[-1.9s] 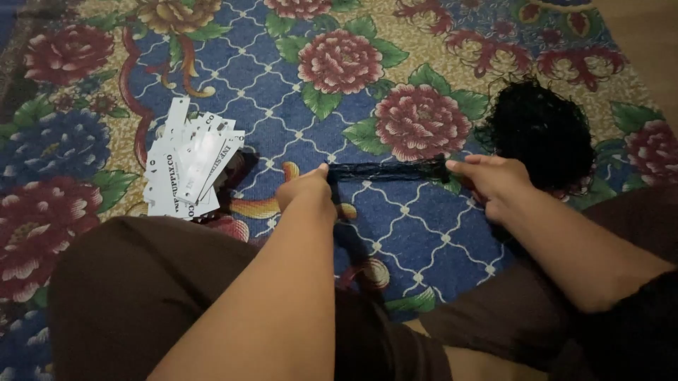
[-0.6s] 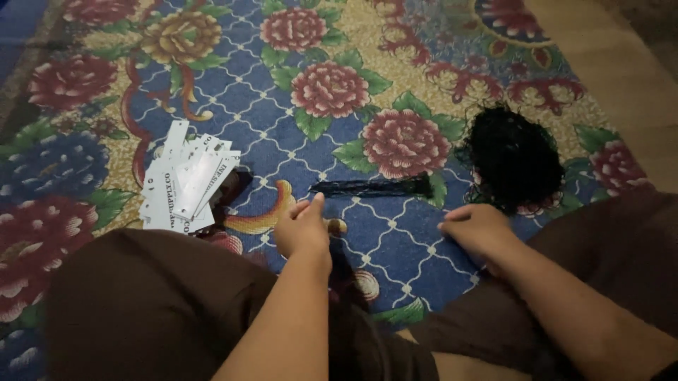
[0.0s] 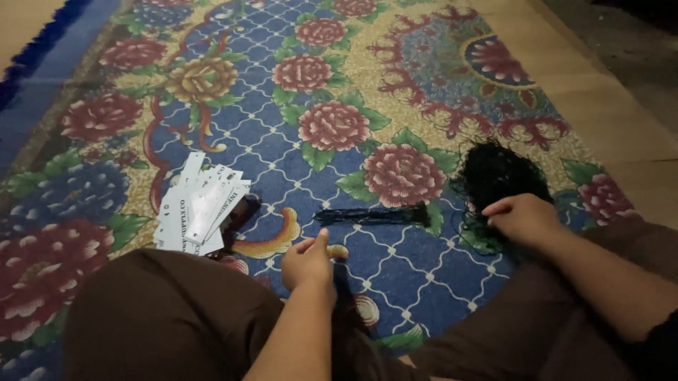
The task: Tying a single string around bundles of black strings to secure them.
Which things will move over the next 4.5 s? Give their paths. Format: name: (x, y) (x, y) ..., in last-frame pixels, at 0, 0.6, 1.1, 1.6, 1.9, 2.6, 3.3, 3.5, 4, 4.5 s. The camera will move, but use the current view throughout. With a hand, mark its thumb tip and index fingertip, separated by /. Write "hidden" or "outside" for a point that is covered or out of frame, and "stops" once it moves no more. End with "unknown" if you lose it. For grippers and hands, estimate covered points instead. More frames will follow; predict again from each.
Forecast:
single black string: hidden hidden hidden hidden hidden (486, 217) (497, 226) (494, 225) (497, 223) (490, 236)
left hand: (322, 235)/(317, 244) (331, 238)/(325, 245) (349, 241)/(340, 247) (362, 242)/(352, 248) (370, 247)/(354, 252) (460, 228)/(453, 234) (494, 230)/(488, 240) (505, 234)/(488, 234) (491, 221)/(485, 243) (485, 227)/(482, 232)
right hand: (495, 222)/(490, 219) (498, 231)/(490, 229) (498, 218)/(497, 219) (510, 216)/(508, 211) (487, 247)/(493, 235) (503, 226)/(493, 219) (499, 217)/(501, 203) (503, 218)/(502, 203) (505, 220)/(503, 201) (506, 214)/(500, 224)

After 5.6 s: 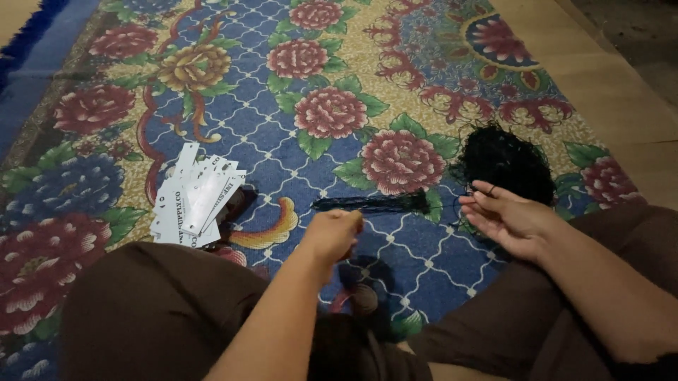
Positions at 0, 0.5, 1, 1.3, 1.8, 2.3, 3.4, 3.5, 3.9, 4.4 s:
single black string: (413, 213) (408, 225) (383, 241) (380, 239) (372, 218) (375, 207) (370, 199) (370, 198) hidden hidden
left hand: (361, 225)/(362, 231) (357, 229)/(362, 231) (338, 232)/(343, 246) (338, 239)/(340, 246) (311, 228)/(320, 233) (315, 213)/(311, 212) (315, 204)/(301, 208) (315, 206)/(301, 210) (307, 200)/(301, 211) (314, 209)/(312, 219)
right hand: (478, 192)/(477, 183) (494, 190)/(485, 186) (478, 211)/(503, 195) (424, 249)/(420, 233) (430, 218)/(428, 210) (438, 204)/(438, 198) (430, 199)/(430, 197) (431, 198)/(432, 196) (468, 213)/(469, 197) (503, 186)/(510, 185)

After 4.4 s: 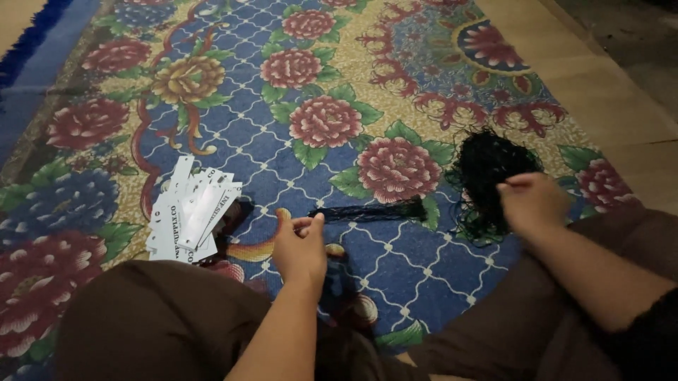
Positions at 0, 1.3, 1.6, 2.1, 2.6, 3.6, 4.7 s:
single black string: (496, 195) (455, 222) (450, 237) (428, 252) (412, 239) (379, 209) (373, 202)
left hand: (317, 218)/(315, 227) (462, 217)/(456, 241) (458, 242)/(441, 247) (410, 237)/(411, 239) (373, 229)/(384, 231) (324, 215)/(325, 217) (323, 212)/(310, 229)
right hand: (505, 190)/(512, 189) (457, 235)/(454, 226) (446, 250)/(446, 236) (440, 257)/(443, 239) (442, 242)/(452, 228) (439, 208)/(452, 198) (427, 202)/(437, 195)

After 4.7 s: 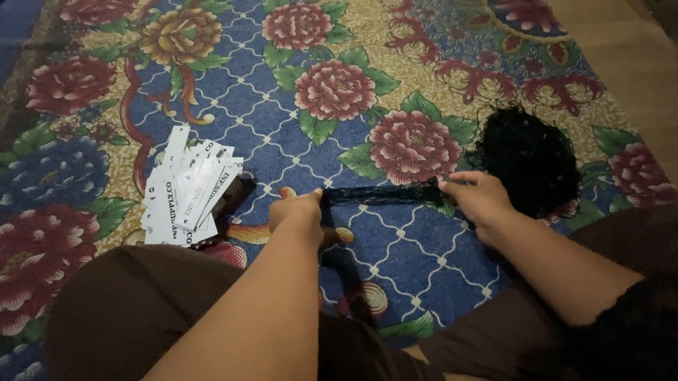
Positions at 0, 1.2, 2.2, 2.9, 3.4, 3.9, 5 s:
single black string: hidden hidden hidden (495, 198) (493, 204) (503, 201) (469, 221)
left hand: (325, 198)/(311, 216) (298, 214)/(311, 219) (297, 219)/(310, 222) (298, 218)/(310, 221) (299, 218)/(313, 222) (309, 218)/(319, 224) (478, 218)/(469, 237)
right hand: (438, 190)/(449, 182) (513, 192)/(508, 192) (504, 211)/(504, 214) (504, 193)/(507, 194) (502, 204)/(508, 196) (518, 206)/(510, 193) (457, 236)/(470, 216)

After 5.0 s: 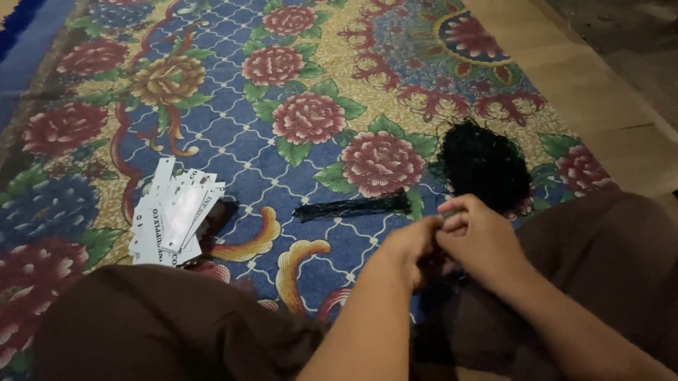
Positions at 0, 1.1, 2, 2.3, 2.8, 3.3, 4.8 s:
single black string: (440, 222) (392, 222) (364, 201) (360, 204) (359, 203) hidden hidden
left hand: (448, 219)/(444, 239) (323, 234)/(335, 233) (305, 209)/(300, 208) (303, 215)/(301, 214) (302, 215)/(295, 217) (270, 207)/(282, 219) (270, 212)/(280, 223)
right hand: (427, 235)/(439, 217) (450, 213)/(445, 207) (423, 200)/(425, 194) (422, 201)/(426, 198) (419, 202)/(424, 199) (452, 223)/(453, 212) (474, 221)/(469, 204)

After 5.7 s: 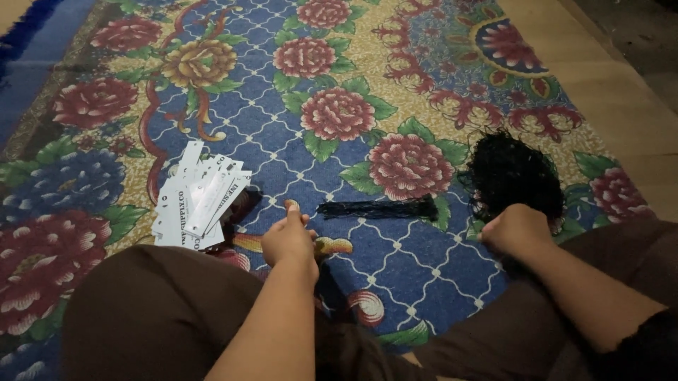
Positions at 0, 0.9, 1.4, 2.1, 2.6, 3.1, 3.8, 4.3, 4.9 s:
single black string: (482, 235) (436, 240) (433, 237) (385, 216) (383, 208) (384, 200) (379, 198) stops
left hand: (286, 206)/(300, 218) (437, 227)/(442, 243) (394, 227)/(406, 230) (320, 213)/(322, 218) (323, 209)/(317, 211) (326, 201)/(325, 207) (326, 196)/(321, 213) (324, 195)/(316, 217) (313, 195)/(309, 215)
right hand: (485, 234)/(487, 239) (432, 253)/(440, 243) (454, 249)/(459, 239) (443, 226)/(442, 215) (445, 212)/(443, 203) (442, 201)/(444, 198) stops

